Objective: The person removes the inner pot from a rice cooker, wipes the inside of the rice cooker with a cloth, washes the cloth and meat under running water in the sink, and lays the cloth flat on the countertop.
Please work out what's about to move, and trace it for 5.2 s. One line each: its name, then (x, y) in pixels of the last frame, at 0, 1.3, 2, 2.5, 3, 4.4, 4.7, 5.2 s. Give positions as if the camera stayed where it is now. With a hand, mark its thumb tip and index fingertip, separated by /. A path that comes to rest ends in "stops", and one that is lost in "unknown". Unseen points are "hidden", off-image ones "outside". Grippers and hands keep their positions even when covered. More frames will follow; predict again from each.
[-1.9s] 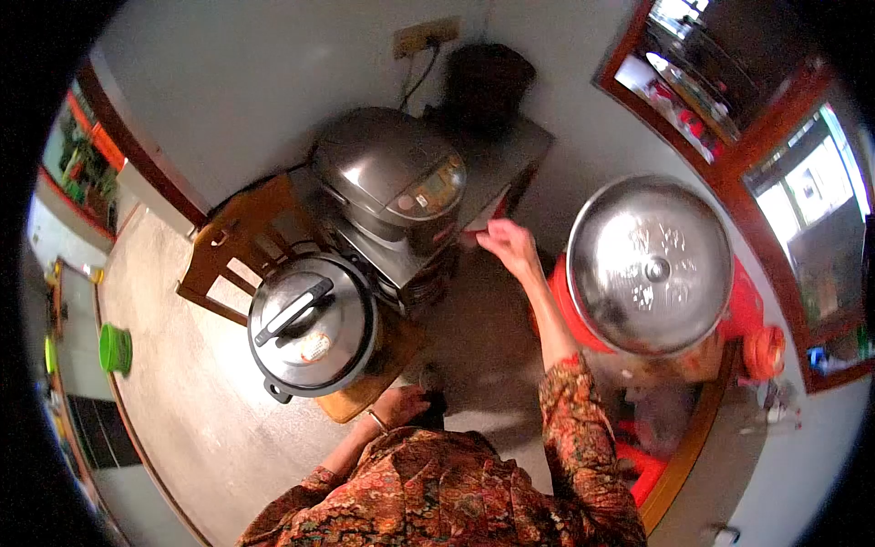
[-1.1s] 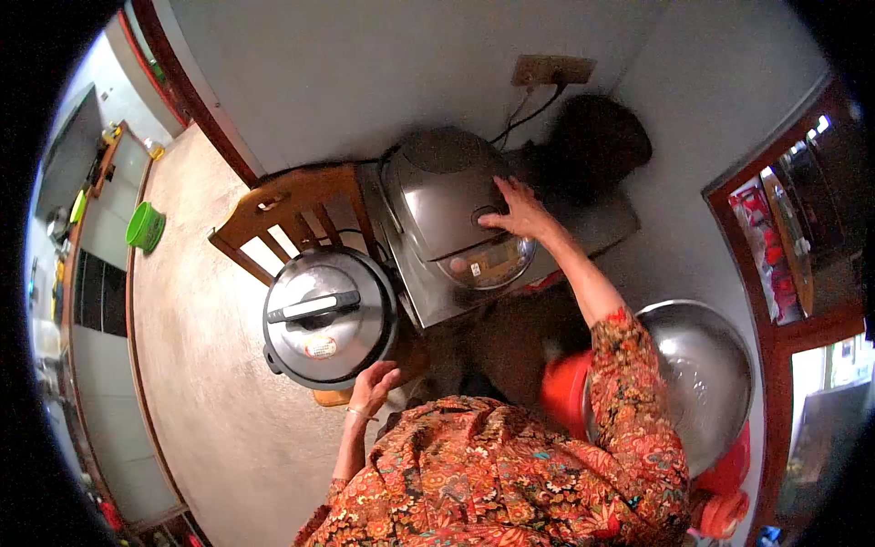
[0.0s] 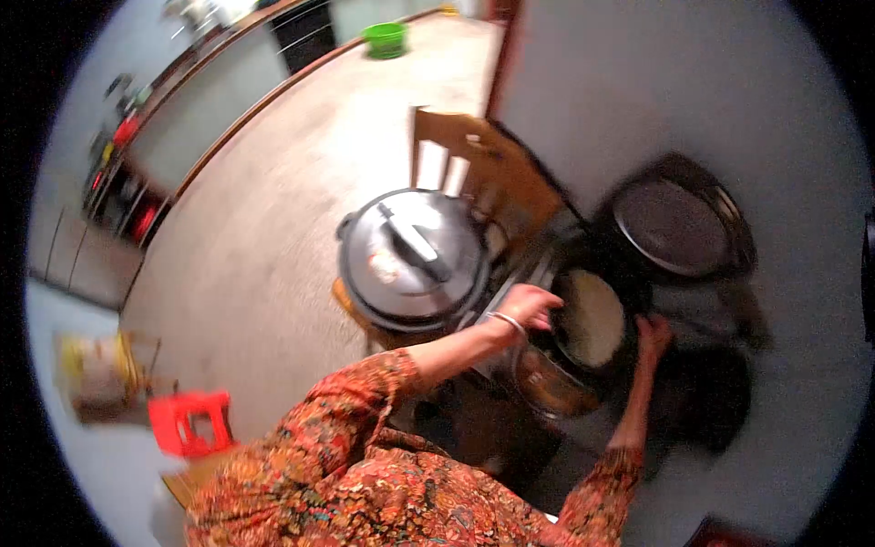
dark inner pot with rice: (591, 317) (196, 221) (150, 155) (155, 103) (147, 86) (142, 93) stops
white cloth with yellow trim: hidden hidden (192, 6) (192, 6) (192, 6) (192, 2) outside outside
left hand: (558, 300)/(555, 303) (169, 228)/(169, 213) (136, 163)/(134, 158) (141, 110)/(140, 110) (138, 92)/(133, 94) (147, 84)/(146, 91) (154, 81)/(153, 86) (161, 79)/(161, 86)
right hand: (640, 316)/(649, 317) (219, 216)/(224, 222) (232, 130)/(238, 130) (272, 125)/(274, 123) (220, 45)/(222, 46) outside outside outside

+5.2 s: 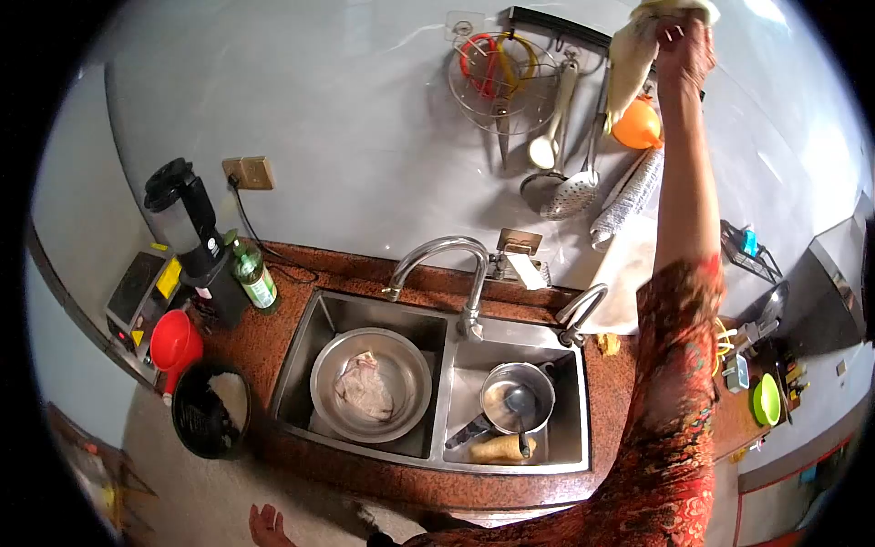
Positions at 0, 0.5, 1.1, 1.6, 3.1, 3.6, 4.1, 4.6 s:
white cloth with yellow trim: (640, 48) (214, 454) hidden hidden hidden hidden hidden hidden
left hand: (256, 509)/(256, 506) outside unknown
right hand: (688, 25)/(680, 20) (245, 444)/(223, 416) unknown

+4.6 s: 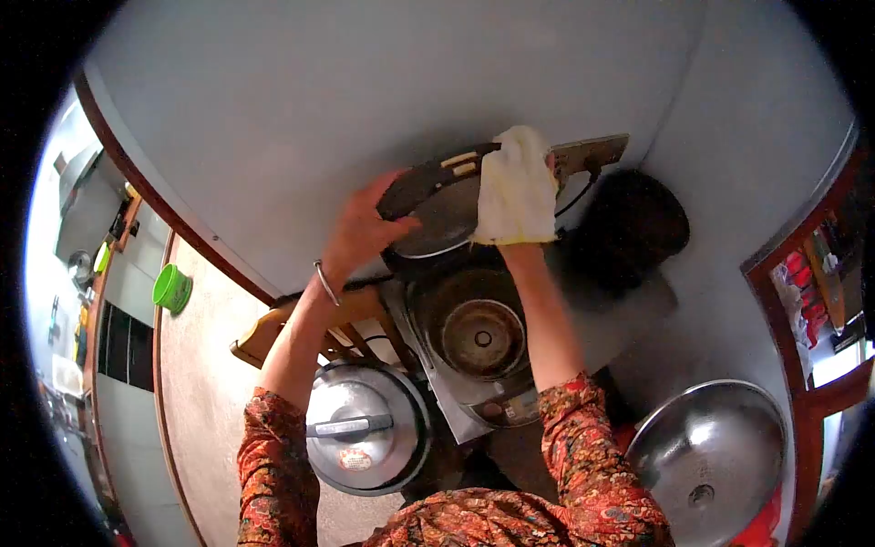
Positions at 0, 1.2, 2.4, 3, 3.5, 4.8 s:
rice cooker lid: (440, 208) (482, 171) (454, 191) (451, 198) (456, 200) (454, 208)
white cloth with yellow trim: (517, 189) (445, 226) (390, 249) (445, 286) (409, 270) (481, 271)
left hand: (416, 224)/(408, 174) (424, 186)/(417, 172) (391, 166)/(400, 178) (389, 161)/(404, 167) (395, 166)/(409, 172) (405, 168)/(407, 168)
right hand: (488, 168)/(495, 152) (430, 213)/(445, 197) (357, 249)/(369, 233) (421, 275)/(431, 256) (387, 261)/(391, 230) (471, 257)/(477, 242)

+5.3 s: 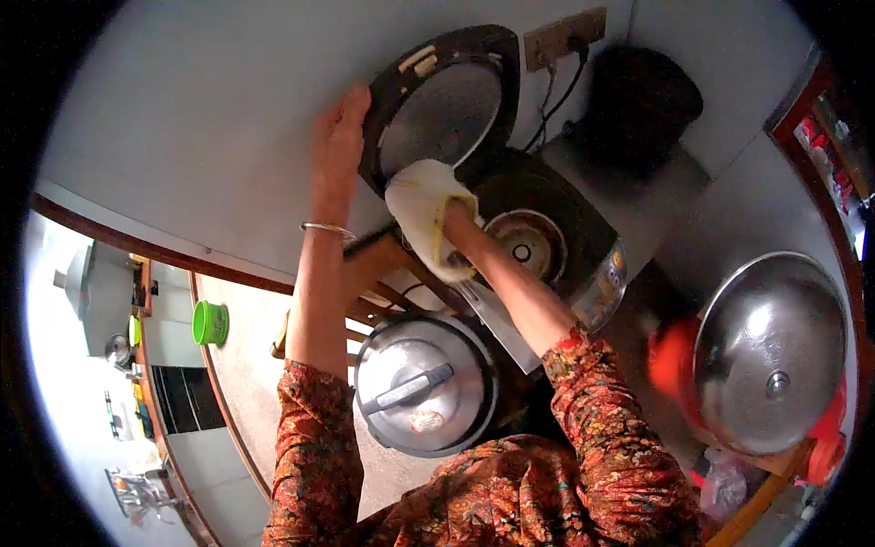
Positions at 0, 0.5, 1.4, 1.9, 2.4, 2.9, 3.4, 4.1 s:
rice cooker lid: (442, 112) (440, 114) (422, 81) (439, 117) (444, 119) (450, 116) (443, 113) (442, 115)
white cloth with yellow trim: (427, 209) (491, 225) (457, 121) (439, 214) (525, 157) (472, 197) (449, 298) (445, 202)
right hand: (422, 209)/(417, 184) (462, 246)/(470, 221) (418, 129)/(428, 123) (442, 204)/(452, 192) (509, 179)/(511, 161) (442, 233)/(439, 207) (463, 325)/(449, 307) (440, 235)/(428, 228)

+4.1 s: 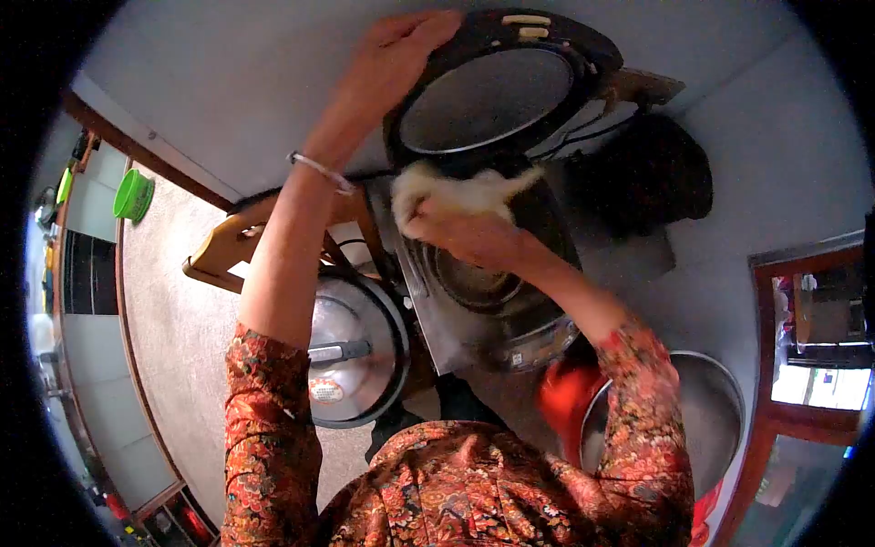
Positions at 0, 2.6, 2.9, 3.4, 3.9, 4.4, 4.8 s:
rice cooker lid: (489, 96) (463, 174) (469, 219) stops
white cloth with yellow trim: (455, 196) (342, 396) (388, 373) (454, 330) (435, 293) (495, 333) (371, 375)
left hand: (438, 25)/(439, 24) (386, 94)/(380, 70) (329, 384)/(346, 379) (495, 362)/(498, 334) (406, 312)/(424, 288) (497, 349)/(491, 339) (362, 348)/(372, 340)
right hand: (434, 229)/(424, 214) (343, 392)/(339, 385) (392, 409)/(384, 387) (539, 313)/(547, 299) (542, 314)/(543, 313) stops

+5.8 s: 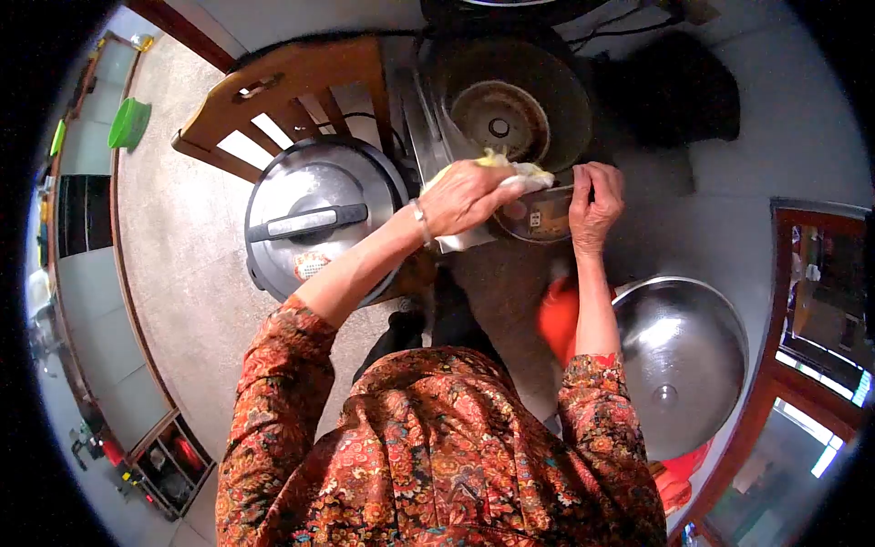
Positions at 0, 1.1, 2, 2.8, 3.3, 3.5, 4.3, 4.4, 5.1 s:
white cloth with yellow trim: (509, 175) (652, 230) (601, 79) (539, 198) (549, 303) (616, 256) hidden hidden (480, 290)
left hand: (518, 190)/(517, 182) (499, 254)/(462, 181) (553, 220)/(503, 133) (494, 199)/(473, 146) (440, 160)/(387, 120) (484, 131)/(427, 100) (476, 130)/(422, 95) (481, 127)/(425, 96) (411, 286)/(430, 278)
right hand: (580, 168)/(583, 168) (659, 201)/(660, 175) (601, 74)/(599, 72) (495, 224)/(501, 195) (600, 309)/(584, 284) (653, 271)/(632, 239) (548, 65)/(535, 58) (561, 106)/(552, 97) (490, 300)/(474, 288)

